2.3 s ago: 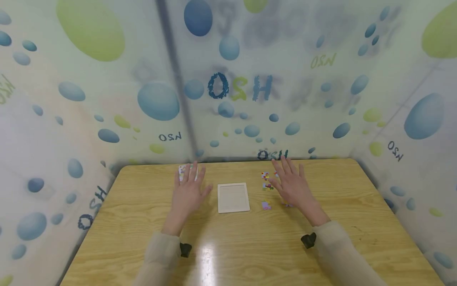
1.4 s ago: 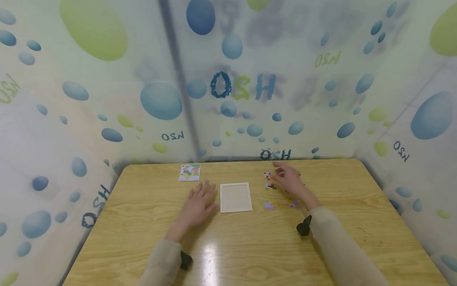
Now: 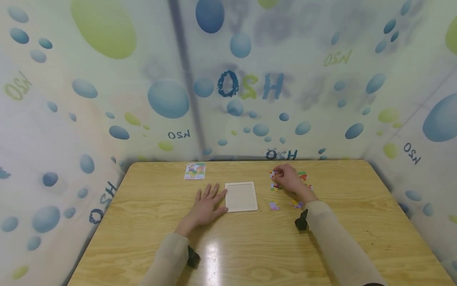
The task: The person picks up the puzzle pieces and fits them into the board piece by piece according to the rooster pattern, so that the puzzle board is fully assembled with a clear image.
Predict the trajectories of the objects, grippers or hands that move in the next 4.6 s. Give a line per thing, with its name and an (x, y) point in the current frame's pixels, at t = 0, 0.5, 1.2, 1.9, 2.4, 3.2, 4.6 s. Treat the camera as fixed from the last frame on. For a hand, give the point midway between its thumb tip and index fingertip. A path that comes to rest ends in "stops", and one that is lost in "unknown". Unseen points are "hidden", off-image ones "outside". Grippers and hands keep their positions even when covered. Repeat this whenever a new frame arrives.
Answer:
rooster head puzzle piece: (273, 175) (274, 173) (250, 181) (233, 188) stops
right hand: (269, 175) (269, 175) (247, 179) (229, 186) (228, 188) (227, 188) (283, 168)

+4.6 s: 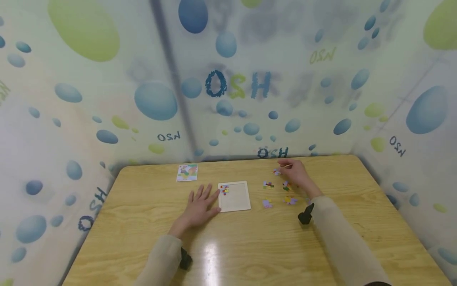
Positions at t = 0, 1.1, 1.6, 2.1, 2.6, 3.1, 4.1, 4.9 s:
blue and green sky puzzle piece: (278, 172) (277, 173) (276, 173) (260, 175) (241, 184) (233, 187) stops
right hand: (274, 166) (273, 171) (272, 172) (257, 175) (240, 182) (230, 186) stops

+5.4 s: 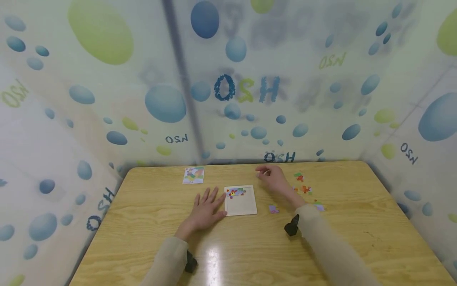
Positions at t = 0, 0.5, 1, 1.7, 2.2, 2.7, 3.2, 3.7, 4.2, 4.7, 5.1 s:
green and red corner puzzle piece: (299, 176) (299, 176) (299, 176) (299, 176) (300, 176) (297, 177) (273, 178) (252, 188) (248, 191) stops
right hand: (253, 173) (289, 171) (298, 173) (297, 175) (298, 176) (293, 175) (272, 177) (251, 186) (246, 190) stops

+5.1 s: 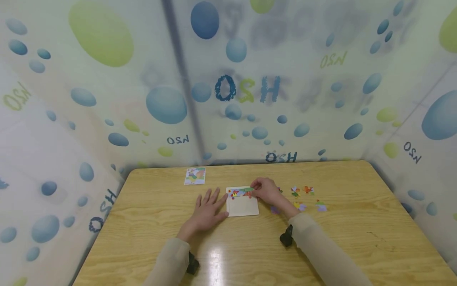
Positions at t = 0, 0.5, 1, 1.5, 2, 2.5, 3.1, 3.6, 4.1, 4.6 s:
purple rooster chest puzzle piece: (278, 189) (278, 189) (278, 189) (278, 189) (278, 189) (278, 189) (278, 189) (276, 190) (269, 190) (248, 191)
right hand: (247, 190) (247, 191) (247, 191) (247, 191) (245, 191) (245, 191) (273, 186) (273, 190) (268, 189) (247, 189)

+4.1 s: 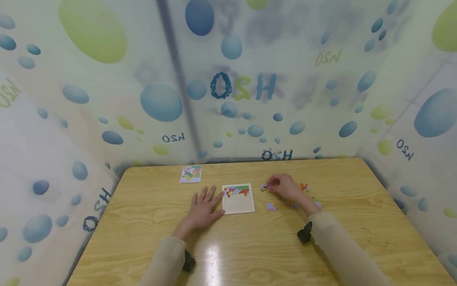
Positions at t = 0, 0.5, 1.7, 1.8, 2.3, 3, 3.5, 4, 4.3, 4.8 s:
purple rooster chest puzzle piece: (265, 188) (244, 189) (229, 197) stops
right hand: (264, 187) (243, 187) (226, 196) (226, 196) (224, 199) (244, 188) (285, 182) (287, 187) stops

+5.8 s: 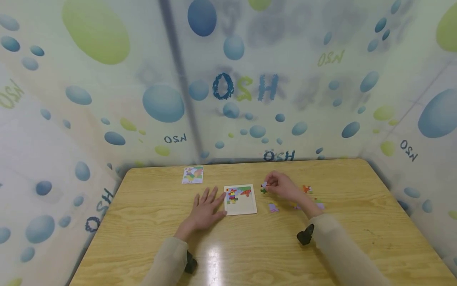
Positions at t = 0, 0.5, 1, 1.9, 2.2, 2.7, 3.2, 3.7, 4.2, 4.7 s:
green rooster wing puzzle piece: (264, 188) (244, 197) (239, 197) stops
right hand: (262, 185) (241, 193) (236, 195) (235, 196) (235, 196) (235, 195) (267, 183) (302, 183) (306, 188) (306, 190)

